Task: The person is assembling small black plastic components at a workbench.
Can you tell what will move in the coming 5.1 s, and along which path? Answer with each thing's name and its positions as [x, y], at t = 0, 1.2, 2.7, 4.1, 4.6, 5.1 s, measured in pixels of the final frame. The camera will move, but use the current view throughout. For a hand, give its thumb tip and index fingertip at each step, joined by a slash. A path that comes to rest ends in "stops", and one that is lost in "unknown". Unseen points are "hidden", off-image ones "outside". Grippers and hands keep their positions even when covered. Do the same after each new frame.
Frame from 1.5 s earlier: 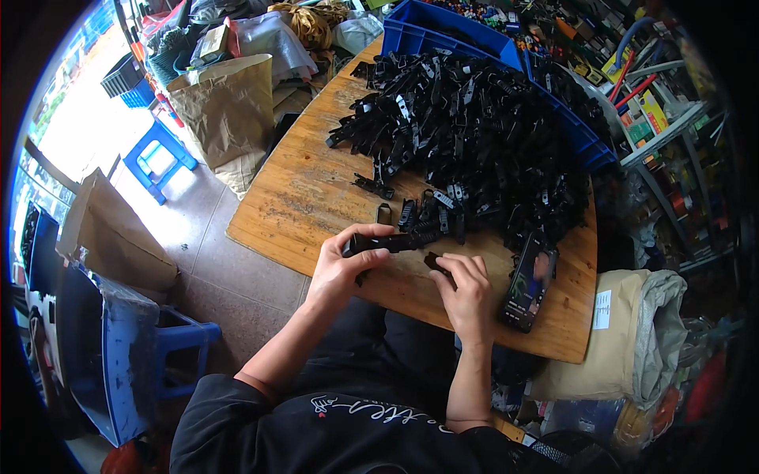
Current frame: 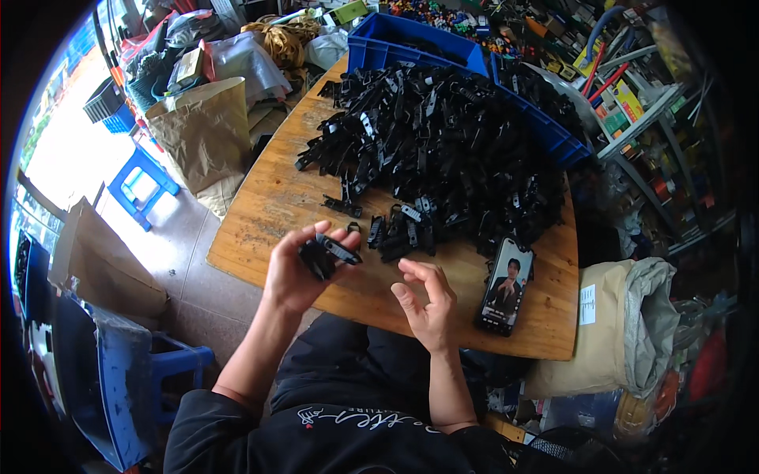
bunch of black plastic clip assemblies: [326, 254] [339, 214] [384, 276] [387, 272] [387, 278] [377, 268]
small slotted metal clip: hidden hidden hidden [406, 286] [398, 300] [417, 294]
left hand: [310, 225]/[330, 222] [335, 232]/[346, 204] [393, 286]/[387, 264] [392, 267]/[388, 251] [395, 282]/[390, 262] [372, 277]/[379, 252]
right hand: [392, 288]/[402, 269] [473, 295]/[478, 287] [405, 304]/[412, 291] [451, 286]/[454, 275] [393, 305]/[401, 287] [413, 304]/[424, 297]

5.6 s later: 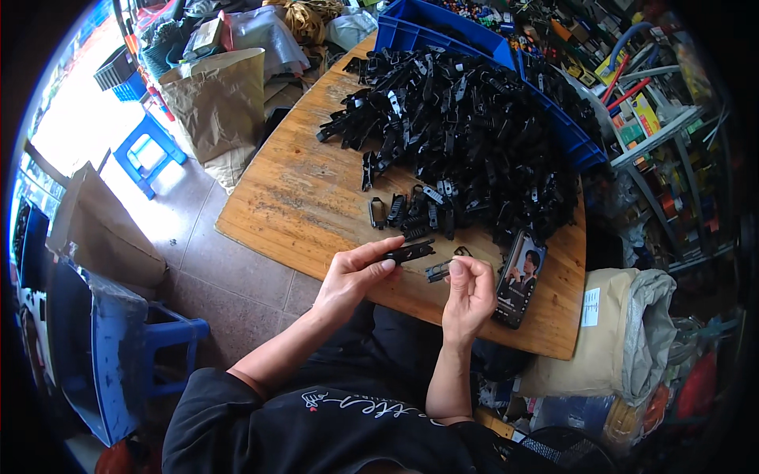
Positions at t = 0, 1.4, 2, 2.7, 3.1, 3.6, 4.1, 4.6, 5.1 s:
bunch of black plastic clip assemblies: [397, 255] [387, 255] [402, 272] [335, 193] [307, 137] [342, 227] [384, 268] [333, 240] [375, 260]
black plastic rectangular frame: [377, 213] [419, 271] [424, 275] hidden hidden hidden hidden hidden hidden
small slotted metal clip: [463, 252] [463, 252] [463, 252] [466, 256] [449, 259] [435, 266] [432, 268] hidden hidden
black plastic lever body: hidden hidden [335, 129] [335, 129] [323, 132] [384, 227] [417, 268] [381, 239] [415, 261]
black plastic rectangular frame: hidden hidden hidden hidden hidden hidden hidden [448, 226] [433, 280]
left hand: [392, 264]/[401, 241] [382, 266]/[387, 240] [408, 284]/[409, 255] [330, 159]/[340, 168] [319, 143]/[310, 132] [372, 242]/[370, 218] [413, 282]/[415, 256] [366, 247]/[365, 225] [400, 282]/[411, 247]
right hand: [454, 263]/[457, 261] [423, 268]/[436, 255] [415, 278]/[441, 270] [456, 255]/[470, 240] [454, 268]/[454, 262] [440, 277]/[447, 277] [444, 267]/[451, 263] [447, 229]/[458, 225] [434, 292]/[444, 271]

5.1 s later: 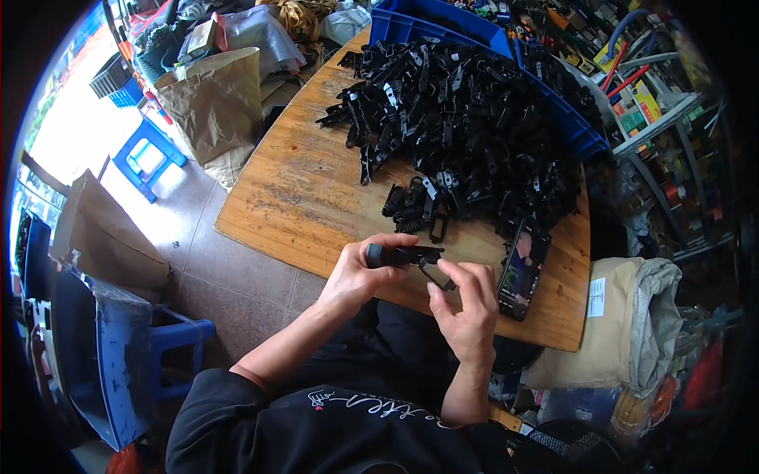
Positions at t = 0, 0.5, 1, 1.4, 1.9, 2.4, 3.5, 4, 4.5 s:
bunch of black plastic clip assemblies: [376, 255] [372, 253] [391, 271] [380, 263] [374, 246] [355, 151] [370, 243] [369, 243] [361, 244]
black plastic lever body: [416, 255] [415, 253] [435, 268] [422, 276] [387, 258] hidden hidden hidden hidden
black plastic rectangular frame: [435, 274] [439, 280] [451, 277] hidden hidden hidden hidden hidden hidden
small slotted metal clip: hidden hidden hidden hidden hidden hidden [555, 275] [493, 457] [449, 438]
left hand: [401, 276]/[412, 241] [402, 273]/[409, 243] [423, 287]/[426, 257] [411, 278]/[410, 253] [377, 237]/[383, 230] [359, 162]/[360, 136] [398, 255]/[397, 232] [396, 255]/[392, 235] [388, 258]/[386, 237]
right hand: [437, 285]/[446, 264] [427, 286]/[447, 275] [444, 277]/[462, 286] [443, 284]/[458, 274] [402, 287]/[417, 267] [521, 267]/[525, 257] [552, 282]/[554, 280] outside [448, 464]/outside

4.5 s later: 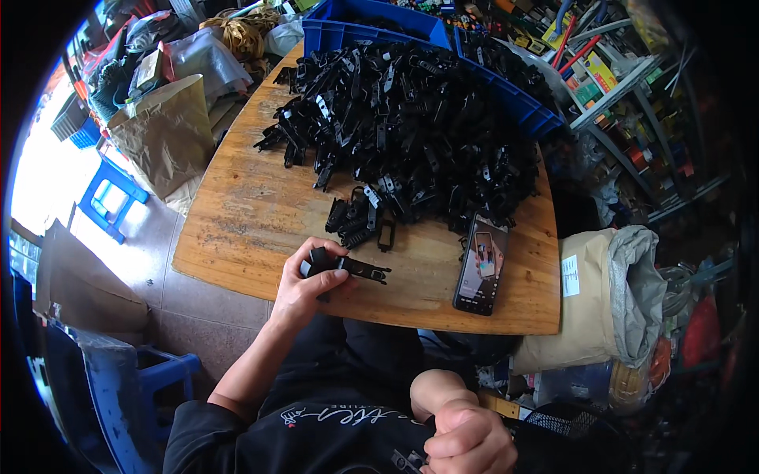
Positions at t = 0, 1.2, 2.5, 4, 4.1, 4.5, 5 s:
bunch of black plastic clip assemblies: [314, 263] [321, 262] [320, 264] [326, 273] [320, 268] [311, 262] [336, 274]
black plastic rectangular frame: [387, 235] [387, 235] [387, 235] [387, 235] [387, 235] [410, 260] [387, 286]
left hand: [343, 274]/[339, 252] [347, 274]/[344, 253] [348, 274]/[342, 257] [354, 280]/[349, 262] [348, 276]/[343, 259] [335, 271]/[339, 250] [367, 288]/[366, 267]
right hand: outside outside outside [393, 254]/[404, 245] [395, 247]/[408, 236] [401, 274]/[422, 239] [384, 296]/[396, 276]

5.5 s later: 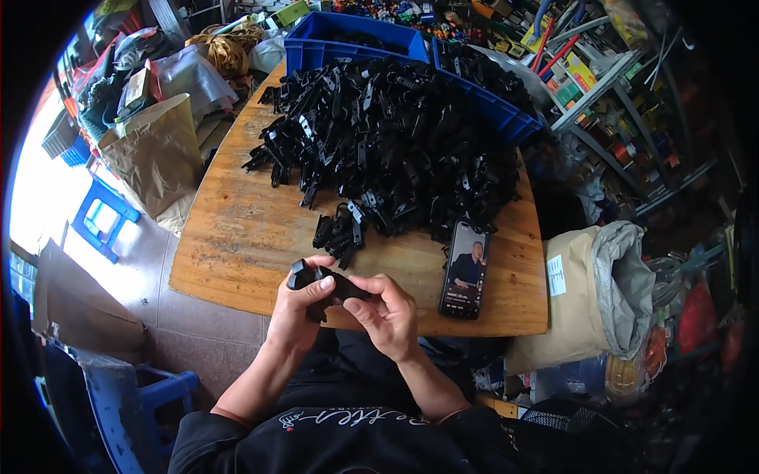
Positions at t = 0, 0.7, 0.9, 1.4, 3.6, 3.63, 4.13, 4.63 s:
bunch of black plastic clip assemblies: [308, 282] [321, 75] [328, 16] hidden hidden hidden hidden hidden
small slotted metal clip: hidden hidden hidden hidden hidden hidden [518, 200] [521, 234]
left hand: [331, 281]/[327, 260] [305, 44]/[324, 53] outside/[343, 7] [265, 106]/[268, 104] [250, 248]/[239, 209] [249, 249]/[239, 210] [205, 165]/[200, 149] [218, 171]/[216, 149]
right hand: [349, 303]/[354, 280] [452, 203]/[457, 185] [425, 201]/[431, 183] [409, 207]/[410, 189] [429, 280]/[433, 270] [447, 274]/[451, 263] [517, 203]/[520, 194] [526, 238]/[528, 230]

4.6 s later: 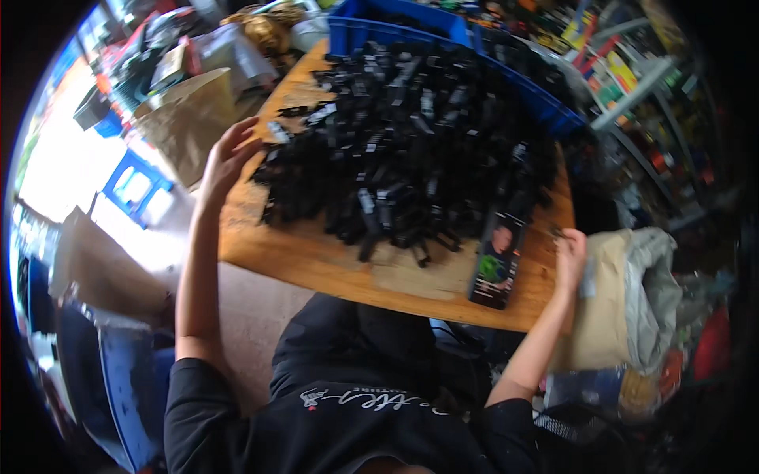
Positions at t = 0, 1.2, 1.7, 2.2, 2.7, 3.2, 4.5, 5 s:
black plastic lever body: hidden [381, 266] [394, 278] [374, 257] [393, 282] [371, 288] [242, 226] [327, 256]
small slotted metal clip: [557, 233] [409, 283] [409, 277] hidden hidden hidden hidden hidden
black plastic rectangular frame: [421, 252] [421, 252] [421, 252] [430, 256] [410, 289] [384, 296] hidden hidden
black plastic lever body: hidden hidden hidden hidden hidden hidden [288, 204] [385, 256]
small slotted metal clip: hidden hidden hidden hidden hidden hidden [537, 222] [540, 257]
left hand: [259, 140]/[258, 119] [380, 284]/[390, 255] [395, 297]/[406, 259] [362, 266]/[370, 245] [378, 275]/[398, 264] [374, 289]/[374, 262] [272, 222]/[271, 201] [359, 265]/[360, 248]
right hand: [561, 238]/[565, 231] [423, 283]/[423, 276] [416, 274]/[422, 266] [424, 258]/[432, 241] [400, 299]/[425, 277] [392, 306]/[391, 287] [533, 224]/[537, 215] [545, 263]/[548, 255]

